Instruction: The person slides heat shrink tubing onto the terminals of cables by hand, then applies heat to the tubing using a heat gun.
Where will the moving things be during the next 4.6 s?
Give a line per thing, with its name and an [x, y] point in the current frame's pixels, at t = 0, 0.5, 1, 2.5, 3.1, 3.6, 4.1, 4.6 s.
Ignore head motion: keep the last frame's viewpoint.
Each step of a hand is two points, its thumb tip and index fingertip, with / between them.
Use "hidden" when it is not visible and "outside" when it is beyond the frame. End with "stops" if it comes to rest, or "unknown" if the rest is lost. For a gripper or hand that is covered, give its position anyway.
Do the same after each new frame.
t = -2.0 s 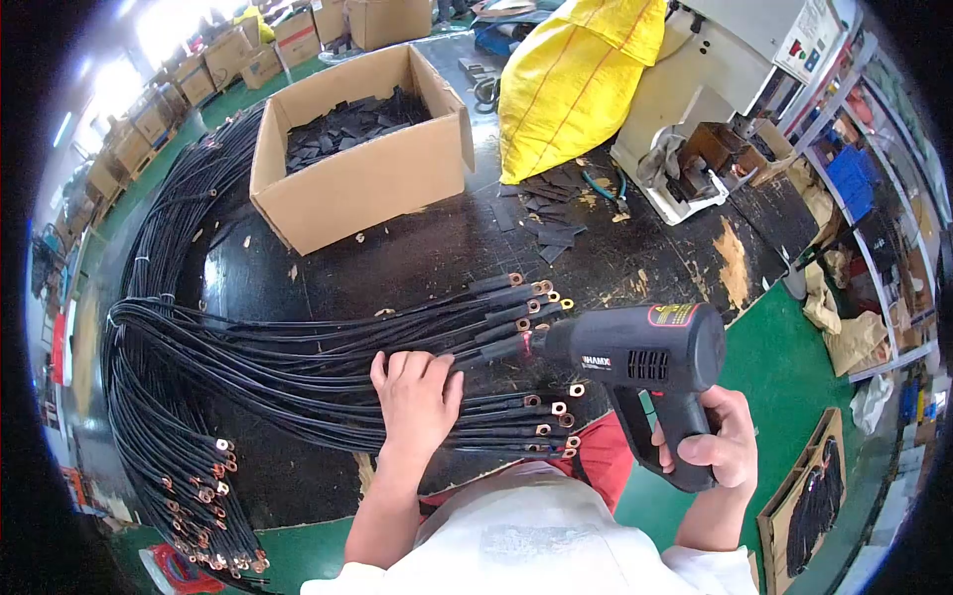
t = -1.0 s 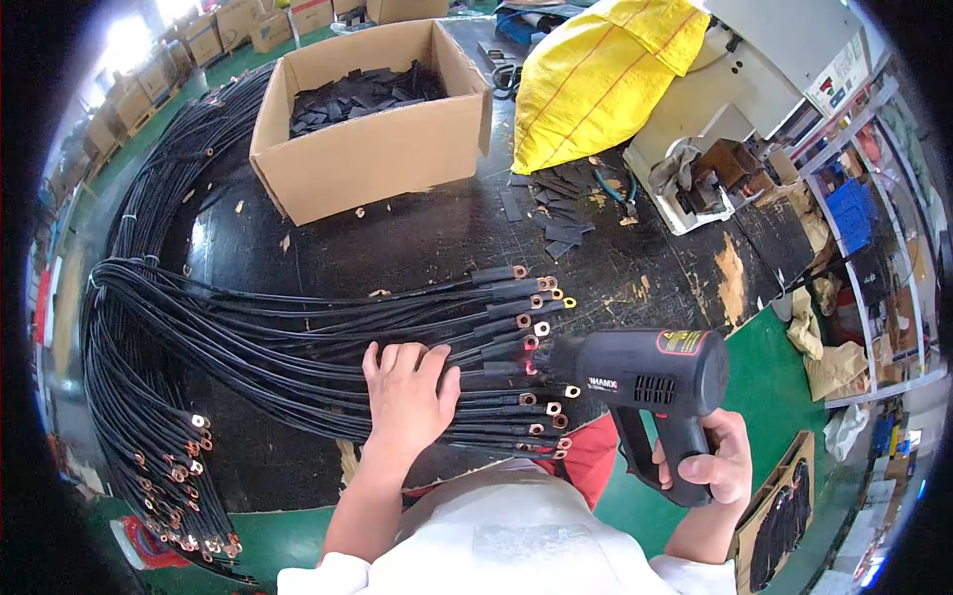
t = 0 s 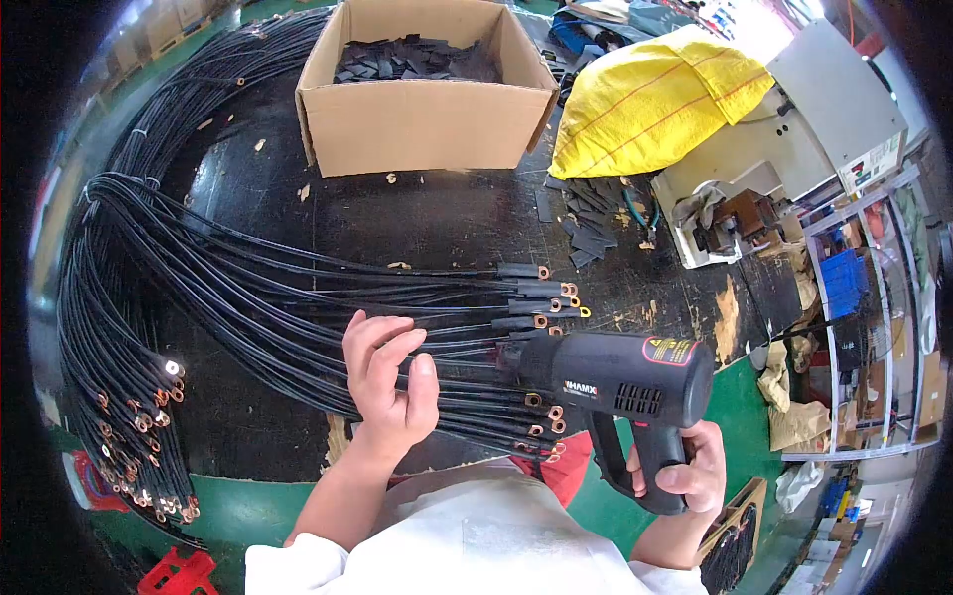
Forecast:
black heat gun: [637, 396] [641, 383] [658, 386] [666, 406] [660, 410] [677, 381] [675, 385] [634, 396]
bundle of black cables with copper lugs: [283, 312] [283, 311] [284, 313] [291, 315] [303, 314] [318, 314] [318, 317] [301, 313]
left hand: [423, 360]/[420, 336] [419, 360]/[415, 342] [422, 360]/[417, 345] [428, 357]/[429, 347] [429, 357]/[432, 346] [463, 358]/[467, 338] [469, 361]/[464, 348] [440, 352]/[443, 333]
right hand: [662, 478]/[643, 428] [663, 469]/[648, 418] [674, 469]/[660, 422] [682, 484]/[668, 437] [680, 487]/[664, 444] [689, 459]/[675, 423] [689, 465]/[674, 427] [664, 478]/[644, 432]

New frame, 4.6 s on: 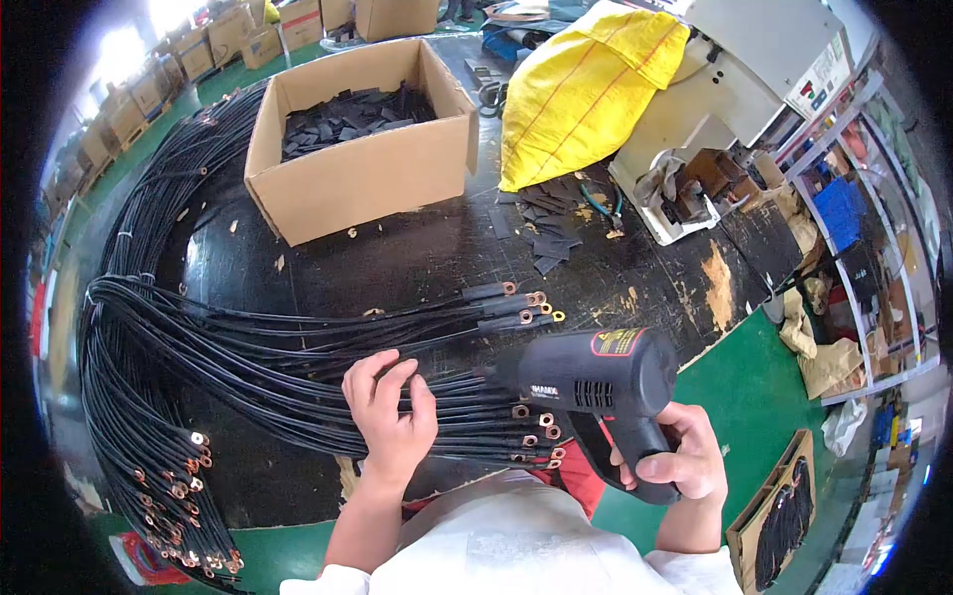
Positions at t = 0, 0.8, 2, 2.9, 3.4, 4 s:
black heat gun: [599, 393] [583, 394] [650, 364] [622, 365] [610, 365] [601, 366]
left hand: [414, 384]/[410, 367] [401, 389]/[399, 372] [448, 375]/[444, 346] [429, 359]/[429, 339] [467, 385]/[458, 384] [403, 361]/[395, 348]
right hand: [643, 470]/[619, 426] [626, 471]/[611, 429] [675, 445]/[656, 408] [658, 449]/[635, 407] [645, 451]/[627, 411] [639, 454]/[618, 409]

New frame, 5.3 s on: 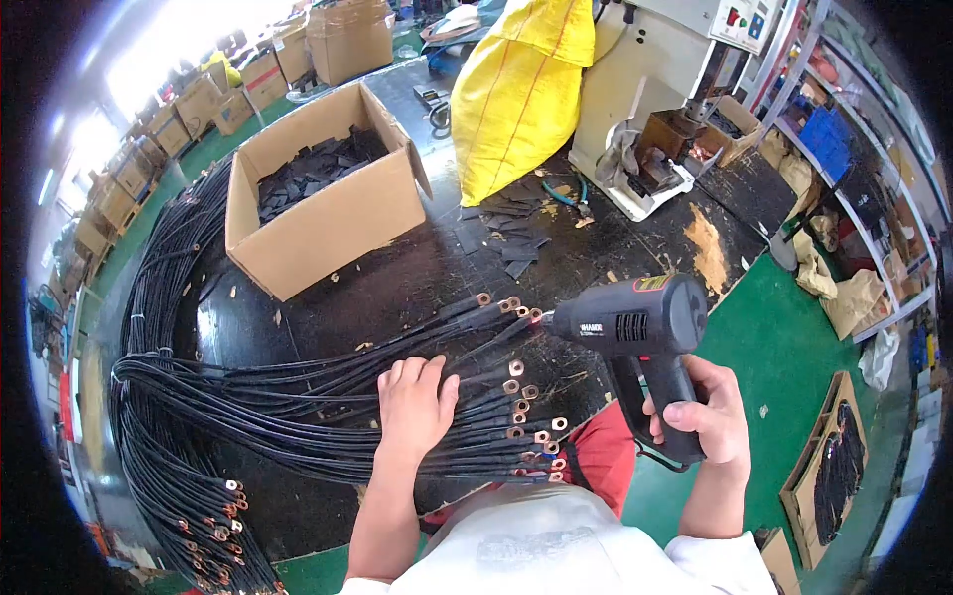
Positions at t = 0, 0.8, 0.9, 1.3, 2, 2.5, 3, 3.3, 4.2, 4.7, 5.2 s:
black heat gun: [637, 332] [634, 331] [633, 333] [618, 348] [622, 352] [635, 342] [626, 333] [604, 313] [559, 319] [593, 327] [612, 334]
bundle of black cables with copper lugs: [305, 415] [303, 416] [302, 416] [301, 416] [300, 419] [299, 418] [295, 415] [290, 416] stops
left hand: [451, 384]/[440, 361] [465, 389]/[457, 368] [470, 394]/[462, 373] [427, 375]/[413, 351] [412, 367]/[409, 355] [428, 365]/[417, 348] [398, 346]/[387, 330] [381, 345]/[367, 327] stops
right hand: [671, 414]/[653, 374] [667, 414]/[651, 377] [668, 416]/[650, 378] [658, 428]/[640, 392] [662, 435]/[644, 389] [670, 425]/[654, 382] [662, 415]/[646, 375] [639, 390]/[628, 354] [602, 394]/[587, 358] [630, 406]/[615, 366] [647, 412]/[635, 375]

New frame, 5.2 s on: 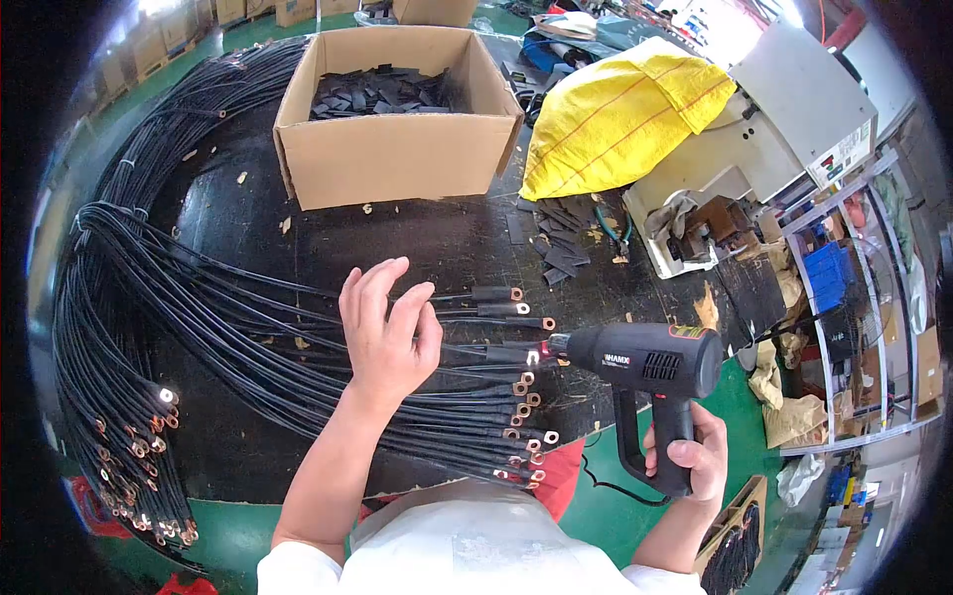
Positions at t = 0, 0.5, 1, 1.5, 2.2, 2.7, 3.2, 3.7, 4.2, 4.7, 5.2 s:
black heat gun: [658, 373] [650, 374] [641, 376] [639, 377] [607, 380] [622, 377] [609, 382] [601, 385] [629, 380] [639, 380] [638, 381]
right hand: [675, 448]/[659, 415] [667, 450]/[650, 414] [661, 455]/[643, 413] [660, 455]/[643, 412] [636, 462]/[617, 420] [644, 460]/[627, 418] [637, 465]/[619, 421] [631, 469]/[613, 423] [651, 461]/[635, 418] stops

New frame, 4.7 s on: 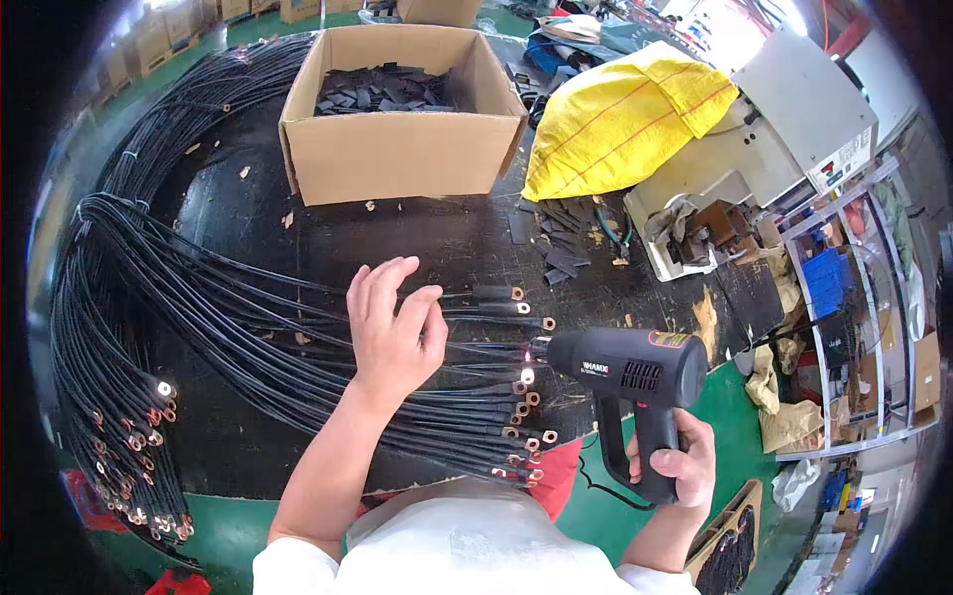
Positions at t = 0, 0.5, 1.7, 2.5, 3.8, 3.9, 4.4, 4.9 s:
black heat gun: [639, 379] [638, 381] [619, 367] [657, 352] [632, 333] [623, 330] [602, 328] [586, 328]
right hand: [657, 458]/[643, 415] [655, 462]/[640, 419] [648, 451]/[627, 411] [668, 430]/[656, 392] [645, 413]/[632, 371] [643, 415]/[626, 371] [632, 416]/[609, 367] [618, 418]/[593, 367]

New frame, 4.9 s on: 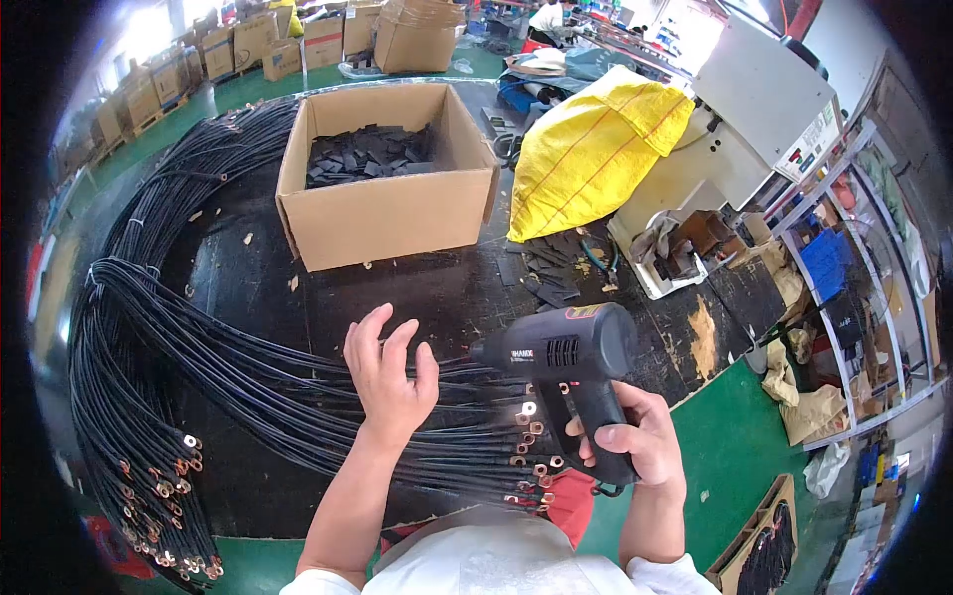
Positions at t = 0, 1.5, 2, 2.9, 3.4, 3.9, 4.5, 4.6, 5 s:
black heat gun: [566, 357] [613, 364] [579, 358] [578, 356] [602, 362] [566, 354] [605, 362] [613, 364] [618, 377]
right hand: [602, 434]/[579, 391] [637, 438]/[622, 395] [609, 435]/[591, 389] [610, 432]/[592, 386] [631, 438]/[614, 393] [599, 432]/[582, 384] [635, 436]/[619, 393] [641, 438]/[625, 394] [648, 449]/[632, 415]

